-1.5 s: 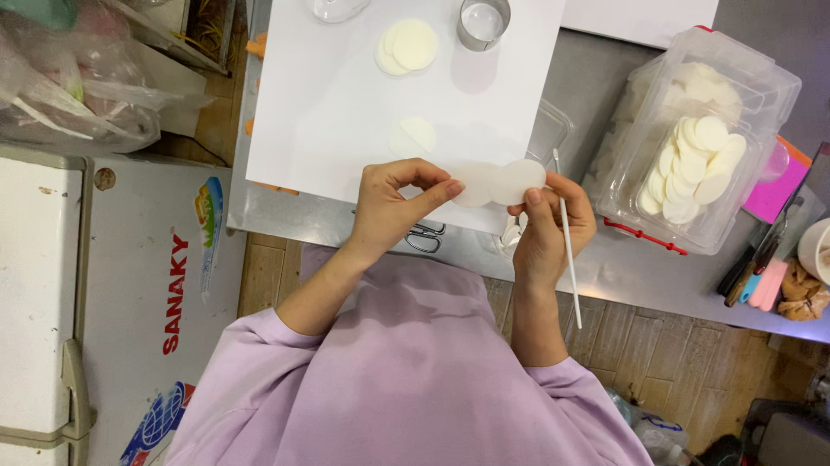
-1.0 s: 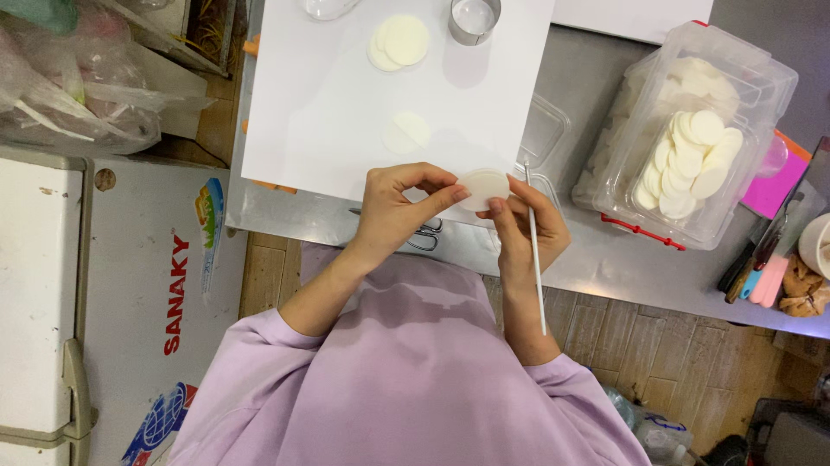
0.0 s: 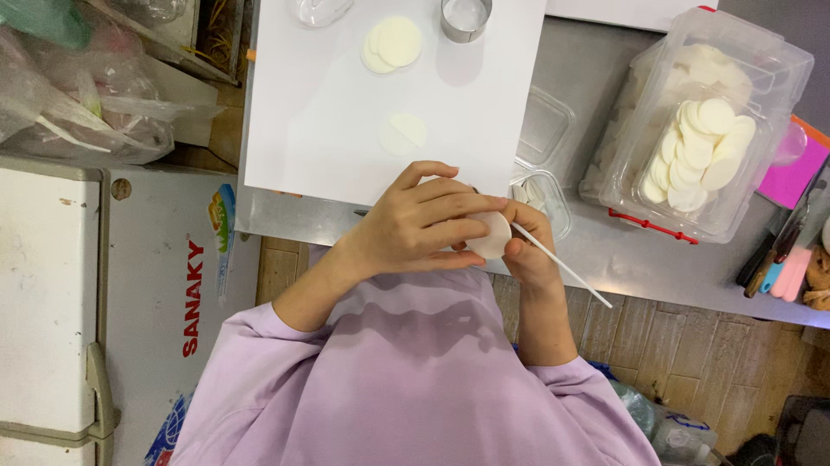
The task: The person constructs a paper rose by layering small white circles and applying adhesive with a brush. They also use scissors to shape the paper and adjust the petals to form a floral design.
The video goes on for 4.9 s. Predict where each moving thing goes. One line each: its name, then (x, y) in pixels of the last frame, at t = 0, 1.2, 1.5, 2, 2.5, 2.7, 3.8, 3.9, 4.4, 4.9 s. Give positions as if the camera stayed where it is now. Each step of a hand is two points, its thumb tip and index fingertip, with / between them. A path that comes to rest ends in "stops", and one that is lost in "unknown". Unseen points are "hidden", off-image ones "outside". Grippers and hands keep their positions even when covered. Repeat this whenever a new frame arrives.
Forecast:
thin white paintbrush: (551, 256) (538, 250) (537, 251) (540, 255) (538, 256) (524, 258) (538, 249) (541, 251) (539, 249) (520, 266)
layered white paper petal piece: (488, 234) (484, 243) (482, 214) (482, 207) (480, 210) (466, 211) (477, 205) (474, 213) (469, 217) (445, 207)
left hand: (488, 258)/(476, 234) (477, 269)/(466, 245) (476, 241)/(461, 215) (459, 213)/(450, 216) (464, 217)/(446, 216) (471, 218)/(459, 203) (464, 220)/(449, 200) (468, 236)/(458, 199) (455, 246)/(460, 197) (422, 222)/(428, 177)
right hand: (517, 246)/(497, 231) (511, 264)/(481, 226) (483, 233)/(491, 202) (481, 214)/(490, 203) (479, 214)/(488, 211) (468, 216)/(474, 209) (490, 209)/(504, 196) (487, 207)/(501, 194) (480, 211)/(490, 192) (455, 246)/(486, 230)

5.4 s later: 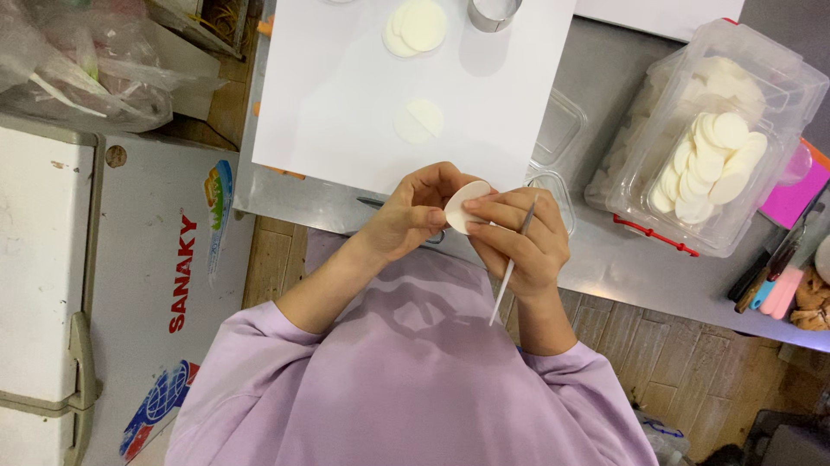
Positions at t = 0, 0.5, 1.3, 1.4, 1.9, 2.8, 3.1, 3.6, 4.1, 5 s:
thin white paintbrush: (512, 259) (533, 225) outside outside (526, 169) (573, 144) (572, 160) outside (521, 71) (498, 165)
layered white paper petal piece: (468, 207) (435, 168) (345, 174) (354, 173) (413, 189) (412, 190) (415, 183) (374, 146) (380, 149) (398, 152)
left hand: (443, 216)/(467, 188) (407, 175)/(427, 158) (318, 192)/(336, 165) (326, 189)/(344, 161) (374, 199)/(407, 173) (373, 202)/(405, 175) (382, 195)/(410, 171) (381, 166)/(351, 127) (387, 172)/(361, 121) (401, 171)/(388, 120)
right hand: (457, 222)/(477, 224) (497, 213)/(482, 143) outside outside (445, 225)/(448, 179) (463, 178)/(489, 156) (452, 169)/(493, 159) outside (457, 80)/(450, 83) (439, 166)/(437, 167)

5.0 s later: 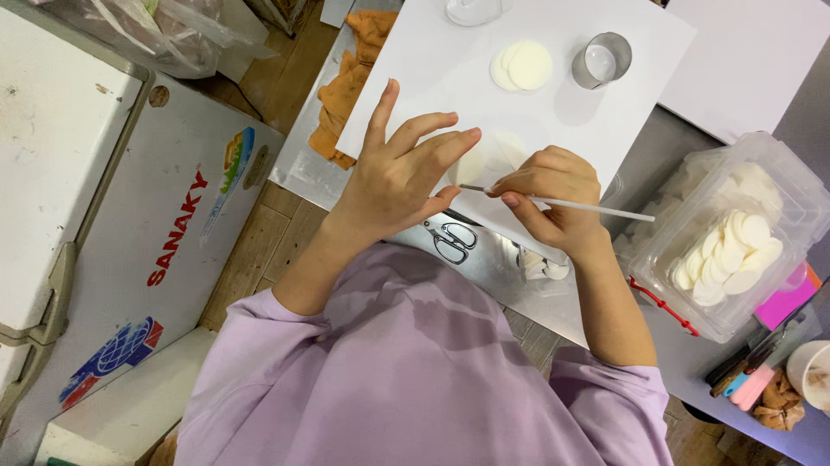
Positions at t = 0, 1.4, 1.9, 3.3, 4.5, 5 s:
thin white paintbrush: (558, 202) (559, 234) (569, 229) (593, 216) (587, 221) (588, 234)
layered white paper petal piece: (467, 163) (518, 226) (522, 210) (543, 187) (550, 186) (543, 198)
white paper circle: hidden hidden (526, 68) (527, 186) (541, 180) (529, 193)
left hand: (457, 182)/(476, 132) (509, 248)/(533, 197) (515, 94)/(516, 68) (517, 175)/(507, 179) (534, 196)/(534, 186) (519, 200)/(523, 178)
right hand: (501, 187)/(498, 188) (525, 226)/(528, 223) (532, 216)/(539, 212) (543, 195)/(557, 191) (538, 193)/(556, 191) (533, 206)/(554, 206)

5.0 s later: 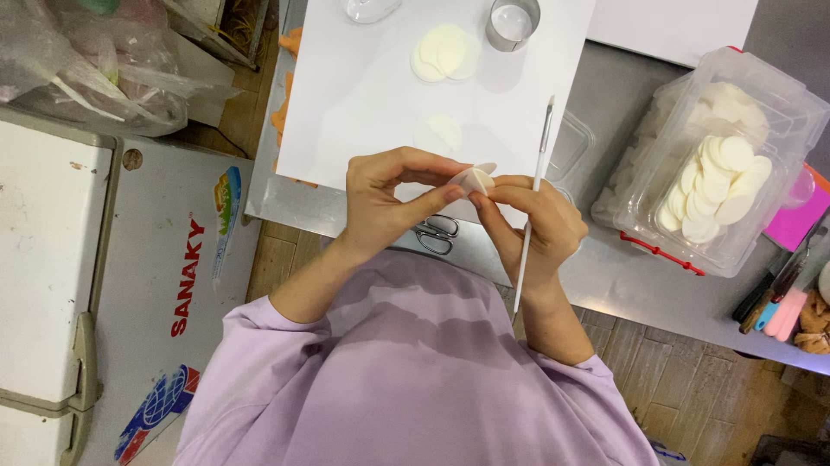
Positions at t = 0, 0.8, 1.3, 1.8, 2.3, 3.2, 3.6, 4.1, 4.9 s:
thin white paintbrush: (533, 207) (533, 208) (527, 205) (519, 205) (526, 199) (529, 184) (528, 192) (559, 193) (534, 214)
layered white paper petal piece: (479, 181) (482, 176) (479, 174) (471, 175) (467, 198) (477, 189) (472, 191) (485, 191) (483, 203)
white paper circle: (464, 180) (469, 173) (468, 169) (457, 184) (453, 203) hidden hidden hidden hidden
left hand: (456, 190)/(453, 166) (456, 179)/(453, 175) (461, 185)/(456, 177) (450, 171)/(451, 140) (454, 191)/(452, 160) (473, 197)/(467, 184) (462, 192)/(459, 176) (461, 89)/(458, 23) (474, 208)/(481, 182)
right hand: (474, 191)/(492, 187) (475, 186)/(493, 184) (471, 183)/(490, 182) (464, 186)/(482, 185) (453, 217)/(487, 200) (480, 178)/(494, 180) (478, 183)/(489, 168) (517, 176)/(527, 171) (486, 216)/(505, 197)

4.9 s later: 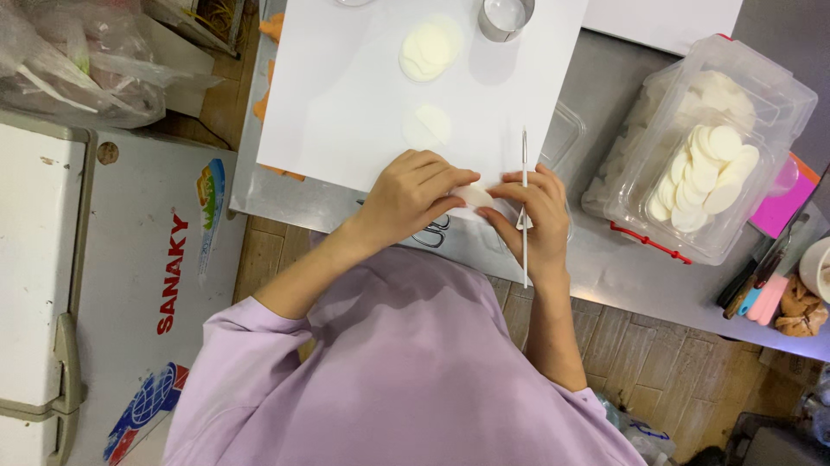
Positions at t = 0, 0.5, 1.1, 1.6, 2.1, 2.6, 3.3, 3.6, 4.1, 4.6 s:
thin white paintbrush: (525, 207) (548, 214) (535, 204) (495, 175) (435, 156) outside (389, 164) (377, 170) (394, 194) (369, 183)
layered white paper petal piece: (475, 197) (490, 197) (470, 201) (428, 167) (368, 164) (327, 167) (304, 138) (301, 149) stops
folded white paper circle: hidden hidden hidden (330, 147) (227, 37) stops
left hand: (465, 202)/(472, 175) (467, 198)/(471, 191) (457, 193)/(454, 183) (368, 151)/(357, 134) (354, 159)/(349, 149) (325, 160)/(315, 163) (262, 85)/(321, 137) (257, 94)/(335, 152) (251, 91)/(327, 145) (256, 98)/(328, 145)
right hand: (478, 210)/(496, 191) (508, 203)/(515, 181) (491, 196)/(500, 183) (448, 165)/(459, 154) (390, 157)/(403, 135) outside (331, 152)/(332, 147) (317, 149)/(316, 146) (344, 163)/(340, 163) (336, 169)/(335, 147)

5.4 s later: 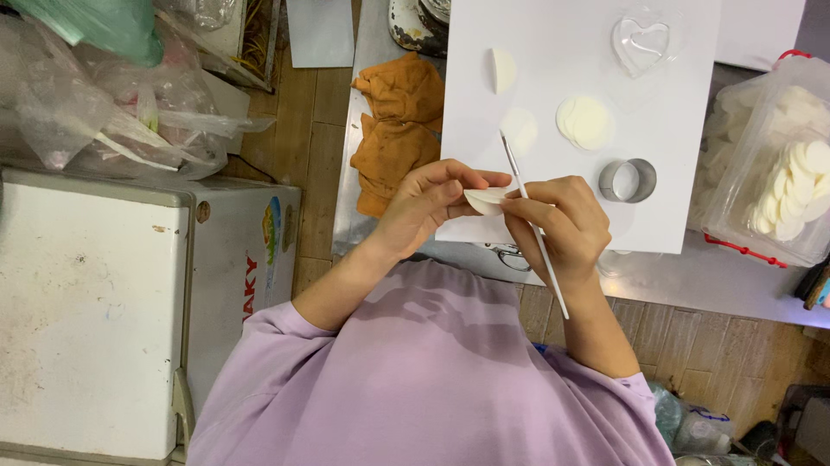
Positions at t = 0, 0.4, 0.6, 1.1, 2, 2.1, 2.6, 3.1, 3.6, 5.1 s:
thin white paintbrush: (534, 225) (531, 223) (518, 216) (546, 88) (577, 153) (577, 187) (524, 218) (531, 220) (533, 226) (520, 218)
layered white paper petal piece: (486, 201) (485, 203) (479, 198) (457, 190) (452, 184) (453, 179) (472, 191) (475, 195) (481, 199) (446, 210)
folded white paper circle: (502, 70) (502, 70) (502, 70) (508, 62) (499, 156) (503, 188) (474, 183) hidden hidden hidden
left hand: (457, 181)/(478, 187) (461, 190)/(475, 190) (456, 189)/(470, 187) (431, 176)/(454, 179) (420, 168)/(451, 172) (421, 161)/(453, 165) (444, 182)/(462, 176) (455, 202)/(467, 188) (458, 207)/(469, 196) (444, 209)/(441, 183)
right hand: (504, 204)/(512, 201) (502, 203)/(511, 201) (489, 196)/(501, 196) (507, 82)/(525, 75) (514, 160)/(533, 146) (518, 185)/(537, 178) (491, 201)/(489, 200) (496, 204)/(497, 200) (500, 205)/(502, 207) (468, 217)/(477, 196)

